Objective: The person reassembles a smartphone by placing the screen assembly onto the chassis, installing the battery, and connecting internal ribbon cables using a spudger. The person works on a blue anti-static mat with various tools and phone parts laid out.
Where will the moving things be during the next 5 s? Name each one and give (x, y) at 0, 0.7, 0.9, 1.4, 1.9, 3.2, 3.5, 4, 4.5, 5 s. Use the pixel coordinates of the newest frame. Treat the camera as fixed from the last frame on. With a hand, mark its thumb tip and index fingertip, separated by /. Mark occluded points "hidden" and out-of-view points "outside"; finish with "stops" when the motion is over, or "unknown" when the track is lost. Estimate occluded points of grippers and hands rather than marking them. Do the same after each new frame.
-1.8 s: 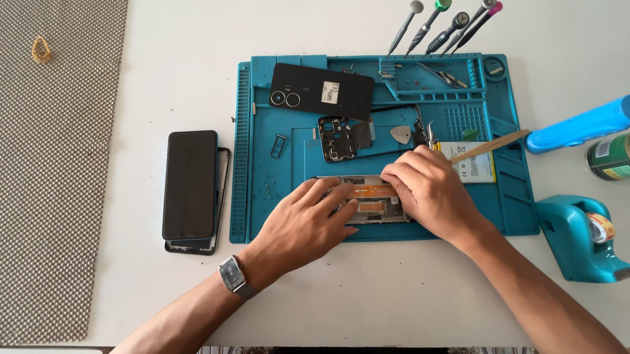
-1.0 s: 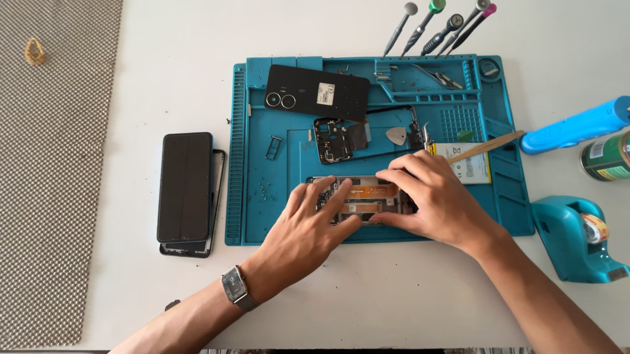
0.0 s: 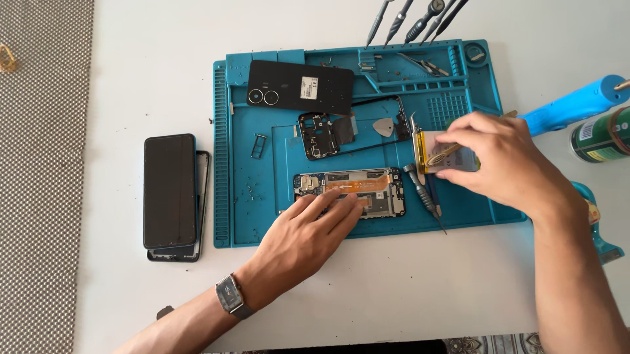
white phone battery with yellow edges: (447, 152) (454, 159) (453, 162) (447, 166) (419, 168) (360, 186) (361, 191) (357, 201) (352, 201) (363, 199)
wooden toothbrush: (463, 144) (478, 151) (494, 117) (480, 112) (474, 132) stops
left hand: (339, 230)/(357, 204) (337, 238)/(357, 220) (339, 241)/(364, 214) (335, 234)/(350, 216) (336, 236)/(343, 222) (333, 236)/(344, 220) (330, 234)/(340, 222) stops
right hand: (440, 178)/(440, 141) (441, 194)/(445, 139) (430, 179)/(435, 144) (436, 168)/(443, 158) (434, 158)/(434, 147) (352, 172)/(347, 162) (353, 185)/(336, 168) (351, 209)/(338, 179) (357, 214)/(337, 172) (372, 187)/(365, 169)

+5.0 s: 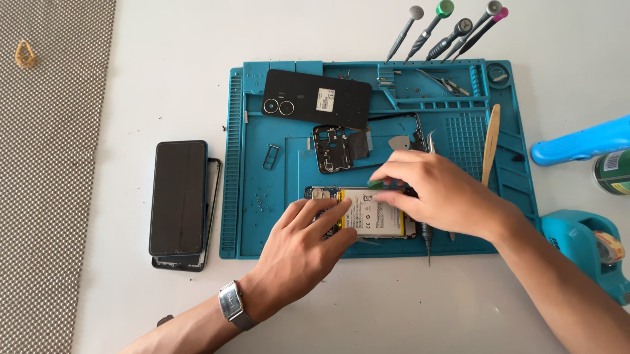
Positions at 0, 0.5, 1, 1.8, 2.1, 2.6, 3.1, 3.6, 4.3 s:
white phone battery with yellow edges: (373, 212) (373, 222) (384, 226) (384, 226) (385, 227) (375, 217) (373, 218) stops
left hand: (341, 243)/(347, 235) (339, 248)/(348, 239) (348, 242)/(352, 226) (346, 245)/(353, 216) (347, 250)/(347, 237) (348, 250)/(348, 241) (349, 249)/(350, 240) (347, 245)/(347, 237) (340, 232)/(327, 207)
right hand: (383, 200)/(376, 181) (392, 211)/(383, 207) (374, 196)/(374, 189) (372, 185)/(376, 182) (393, 205)/(388, 189) (390, 191)/(382, 187) (387, 213)/(380, 189) (377, 210)/(388, 187) (372, 213)/(388, 189)

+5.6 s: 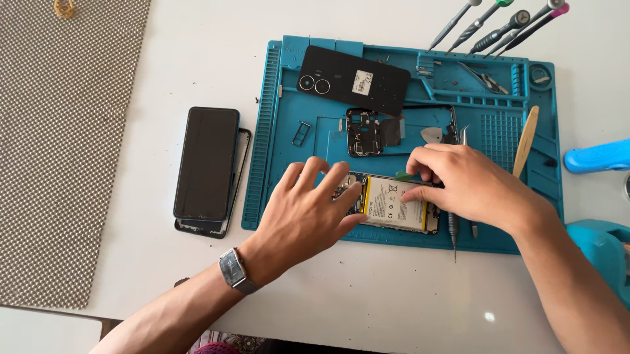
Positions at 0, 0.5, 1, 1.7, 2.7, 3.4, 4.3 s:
left hand: (363, 223)/(354, 187) (357, 224)/(351, 184) (358, 224)/(348, 183) (360, 222)/(352, 186) (359, 233)/(349, 187) (365, 244)/(363, 216) (372, 244)/(367, 220)
right hand: (397, 200)/(413, 176) (376, 201)/(358, 182) (389, 193)/(360, 182) (378, 192)/(360, 176) (416, 219)/(408, 195) (410, 222)/(411, 202) (393, 219)/(402, 178)

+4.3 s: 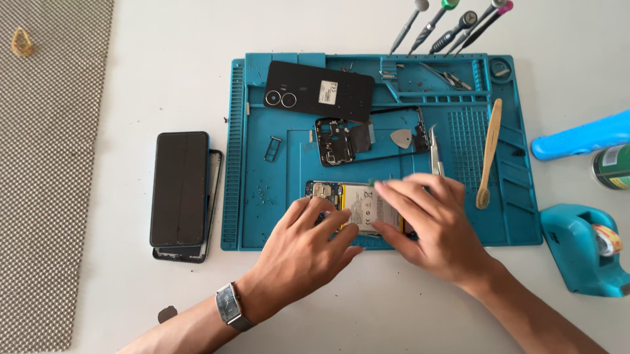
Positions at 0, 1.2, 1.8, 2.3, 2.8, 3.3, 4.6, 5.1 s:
black plastic phone midframe: (370, 137) (370, 137) (381, 139) (381, 190) (354, 158) (349, 135) (352, 151) (350, 150)
left hand: (357, 255)/(350, 231) (360, 258)/(361, 214) (289, 180)/(322, 144) (346, 245)/(324, 156) (308, 208)/(263, 118) (300, 195)/(242, 108) (305, 203)/(255, 112) (306, 202)/(254, 112)
right hand: (375, 227)/(380, 186) (427, 189)/(435, 179) (413, 159)/(415, 156) (427, 168)/(429, 168) (453, 156)/(414, 145) (352, 222)/(340, 195) (349, 230)/(344, 196) (348, 232)/(347, 193)

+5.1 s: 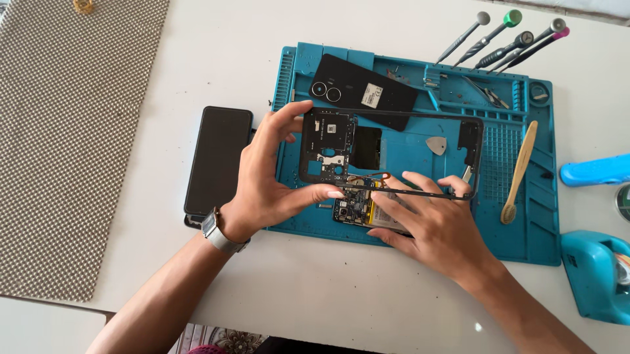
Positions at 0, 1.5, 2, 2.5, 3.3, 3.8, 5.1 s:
open phone chassis with circuit board: (380, 204) (381, 206) (379, 205) (379, 207) (381, 209) (381, 209) (390, 214)
black plastic phone midframe: (390, 152) (385, 148) (389, 147) (386, 148) (383, 149) (358, 137) (351, 150)
left hand: (341, 198)/(305, 102) (344, 194)/(312, 103) (346, 194)/(310, 102) (346, 193)/(309, 103) (341, 195)/(305, 103) (332, 175)/(290, 105) (353, 243)/(353, 182)
right hand: (370, 235)/(375, 196) (364, 230)/(365, 188) (354, 225)/(353, 187) (356, 227)/(348, 186) (363, 244)/(351, 177) (379, 249)/(383, 175) (542, 187)/(565, 146)

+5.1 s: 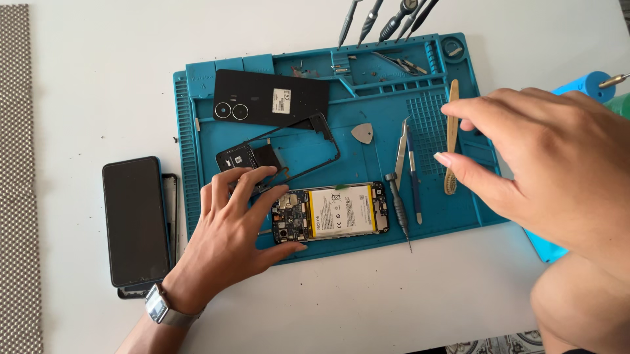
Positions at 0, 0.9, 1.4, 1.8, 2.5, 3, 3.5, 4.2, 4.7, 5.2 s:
white phone battery with yellow edges: (343, 210) (343, 217) (346, 215) (346, 216) (328, 221) (327, 219) (314, 211) (285, 236) (302, 248) (300, 248)
open phone chassis with circuit board: (330, 212) (331, 217) (333, 215) (332, 216) (311, 221) (313, 219) (299, 205) (277, 224) (298, 235) (295, 235)
blue spudger: (414, 185) (414, 185) (414, 185) (414, 185) (414, 185) (414, 185) (414, 185) (414, 185) (409, 183) (364, 146)
left hand: (299, 253)/(282, 192) (298, 249)/(284, 195) (296, 247)/(286, 197) (296, 249)/(284, 199) (293, 256)/(278, 199) (293, 258)/(276, 194) (277, 220)/(253, 164) (267, 212)/(274, 175) (299, 228)/(309, 193) (299, 223)/(310, 192)
right hand: (446, 158)/(456, 112) (434, 161)/(441, 112) (442, 163)/(442, 112) (387, 188)/(388, 152) (313, 224)/(299, 210) (319, 227)/(306, 200) (299, 243)/(288, 172) (401, 169)/(426, 162) (404, 164)/(427, 164) (375, 150)/(386, 148)

